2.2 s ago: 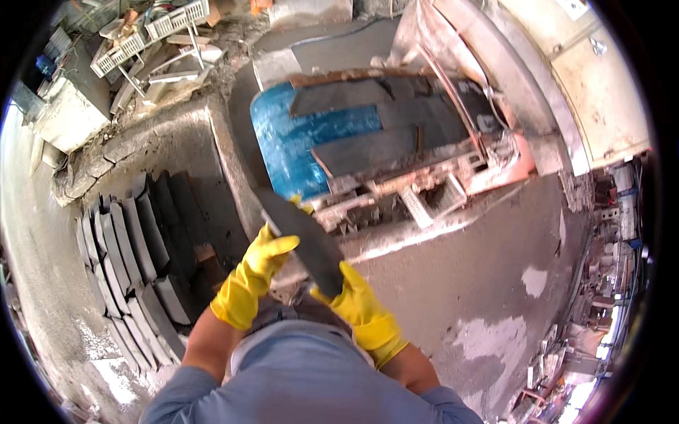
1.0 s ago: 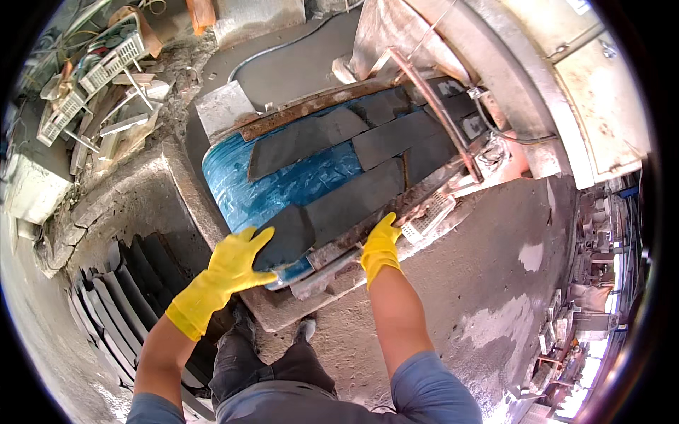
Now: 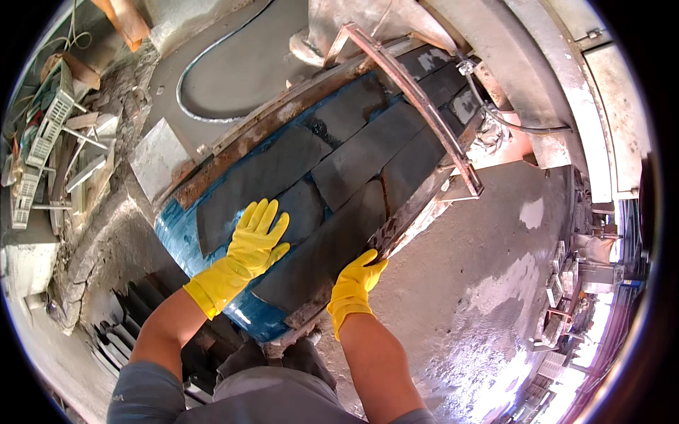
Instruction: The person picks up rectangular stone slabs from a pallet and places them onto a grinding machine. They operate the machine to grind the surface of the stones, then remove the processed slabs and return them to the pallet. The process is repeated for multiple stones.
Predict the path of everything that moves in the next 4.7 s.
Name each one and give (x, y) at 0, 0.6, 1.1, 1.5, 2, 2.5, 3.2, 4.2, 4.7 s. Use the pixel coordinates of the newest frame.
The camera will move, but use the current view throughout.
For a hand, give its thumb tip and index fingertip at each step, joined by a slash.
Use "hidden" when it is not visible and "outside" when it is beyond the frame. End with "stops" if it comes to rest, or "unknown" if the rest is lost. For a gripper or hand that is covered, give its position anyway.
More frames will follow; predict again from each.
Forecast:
left hand: (285, 247)/(287, 217) (263, 210)/(254, 176) (278, 197)/(271, 163) (319, 167)/(321, 138) (315, 168)/(316, 139) (377, 229)/(379, 197) (373, 254)/(377, 225) (440, 396)/(440, 388) (408, 395)/(409, 388)
right hand: (372, 252)/(386, 257) (373, 254)/(386, 260) (374, 254)/(387, 258) (367, 252)/(385, 260) (365, 253)/(382, 260) (360, 244)/(379, 257) outside/(363, 423) (290, 411)/(289, 411) outside

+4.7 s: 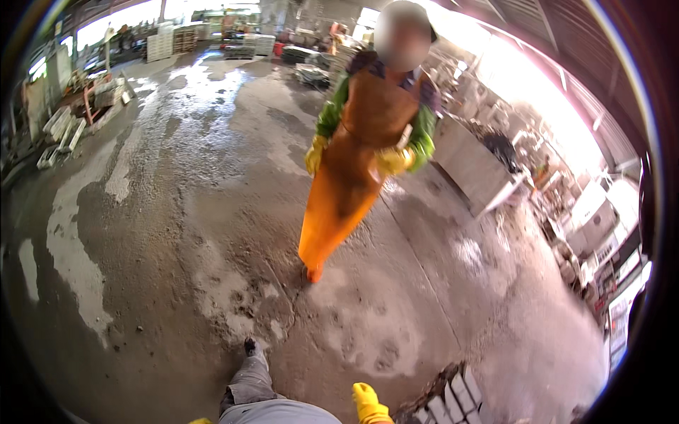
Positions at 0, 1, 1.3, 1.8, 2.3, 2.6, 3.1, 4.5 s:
left hand: (215, 409)/(209, 413) (218, 386)/(216, 379) (221, 341)/(216, 348) (221, 339)/(214, 346) (220, 344)/(209, 345) (217, 338)/(209, 341) (219, 338)/(211, 344) (218, 309)/(206, 310)
right hand: (349, 385)/(351, 386) (318, 308)/(324, 307) (331, 316)/(338, 317) (331, 314)/(337, 316) (326, 316)/(331, 318) (330, 322)/(337, 325) (329, 319)/(336, 321) (325, 311)/(330, 313)

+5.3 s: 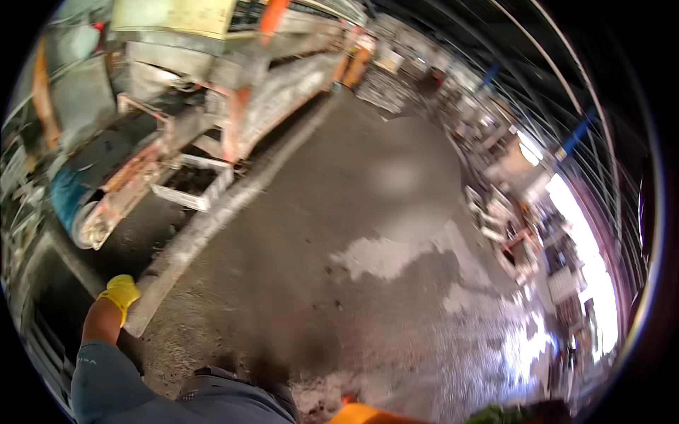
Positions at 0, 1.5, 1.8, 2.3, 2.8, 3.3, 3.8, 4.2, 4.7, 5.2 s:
left hand: (141, 298)/(135, 292) (204, 376)/(212, 385) (293, 317)/(305, 315) (262, 310)/(261, 314) (248, 364)/(256, 367) (263, 346)/(271, 349) (244, 364)/(250, 366) (259, 361)/(268, 361) (257, 357)/(266, 352) (261, 358)/(265, 352)
right hand: (330, 392)/(335, 393) (164, 250)/(164, 252) (142, 270)/(142, 275) (150, 281)/(151, 281) (180, 251)/(175, 246) (181, 253)/(175, 246) (187, 252)/(183, 245) (185, 262)/(180, 256) stops

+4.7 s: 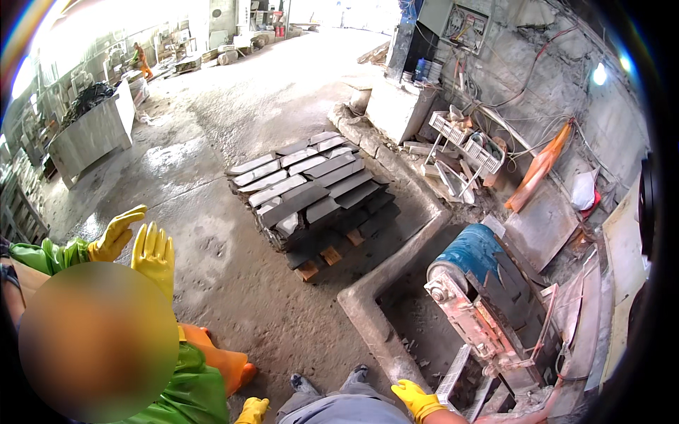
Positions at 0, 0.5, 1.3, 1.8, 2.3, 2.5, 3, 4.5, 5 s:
left hand: (269, 400)/(268, 408) (266, 402)/(269, 407) (267, 399)/(262, 402) (279, 399)/(272, 401) (287, 400)/(278, 405) (283, 390)/(275, 394) (254, 369)/(249, 373) (275, 389)/(272, 396) (272, 334)/(266, 337)
right hand: (391, 388)/(399, 382) (392, 387)/(400, 380) (388, 384)/(396, 378) (394, 371)/(400, 367) (382, 314)/(374, 315) (379, 242)/(368, 231) (276, 66)/(284, 49) (372, 323)/(373, 318) (399, 348)/(405, 346)

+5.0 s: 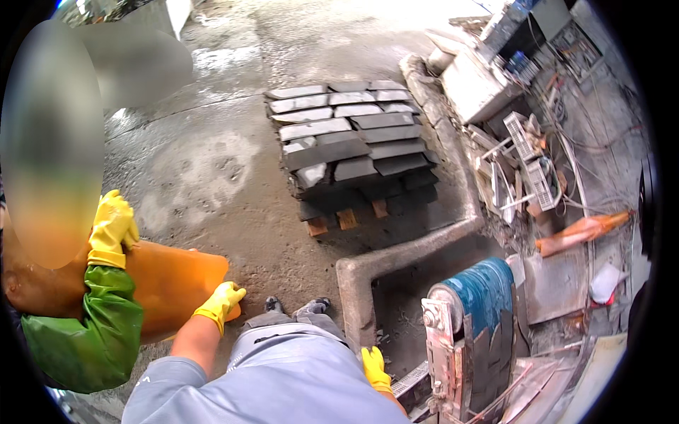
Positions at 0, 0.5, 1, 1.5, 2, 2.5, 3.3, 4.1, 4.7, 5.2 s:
left hand: (247, 294)/(241, 292) (255, 287)/(245, 277) (260, 268)/(251, 258) (270, 266)/(259, 251) (261, 300)/(247, 293) (259, 295)/(244, 284) (279, 274)/(264, 262) (301, 260)/(292, 247) (310, 236)/(304, 219) (372, 226)/(367, 212)
right hand: (365, 351)/(373, 348) (390, 348)/(393, 349) (374, 344)/(379, 347) (366, 354)/(372, 345) (395, 324)/(397, 322) (377, 343)/(382, 341) (378, 341)/(380, 341) (390, 312)/(397, 312) (467, 288)/(482, 292) (475, 296)/(493, 298)

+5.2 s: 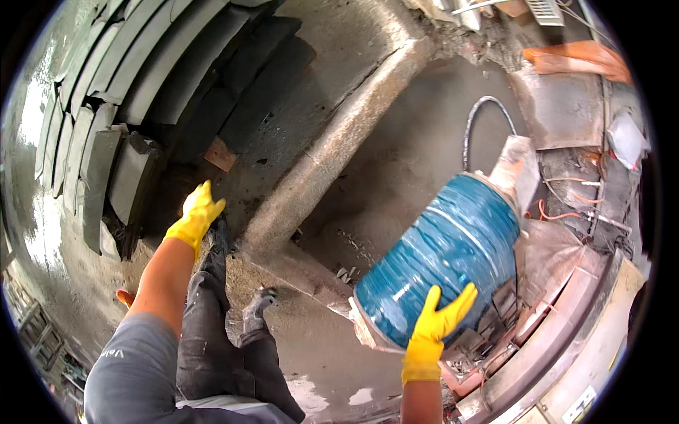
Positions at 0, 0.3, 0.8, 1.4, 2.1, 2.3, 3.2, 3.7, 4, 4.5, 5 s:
dark stone slab with an angled end: (202, 122) (202, 122) (202, 122) (235, 95) (228, 159) (240, 267) (362, 412) (382, 411) (338, 418) (441, 340) (471, 306)
left hand: (224, 201)/(207, 179) (258, 158)/(242, 140) (216, 199)/(201, 178) (259, 82)/(243, 54) (197, 196)/(243, 192) (188, 317)/(256, 297) outside/(325, 419) outside/(359, 420) (315, 423)/(370, 423) (402, 354)/(451, 333) (443, 311)/(479, 291)
right hand: (439, 288)/(474, 285) (447, 294)/(480, 291) (444, 298)/(476, 295) (438, 287)/(473, 286) (438, 292)/(472, 290) (435, 282)/(470, 277) (408, 403)/(412, 393) (385, 416)/(393, 400) (349, 418)/(352, 397) (435, 344)/(423, 348) (433, 346)/(419, 352)

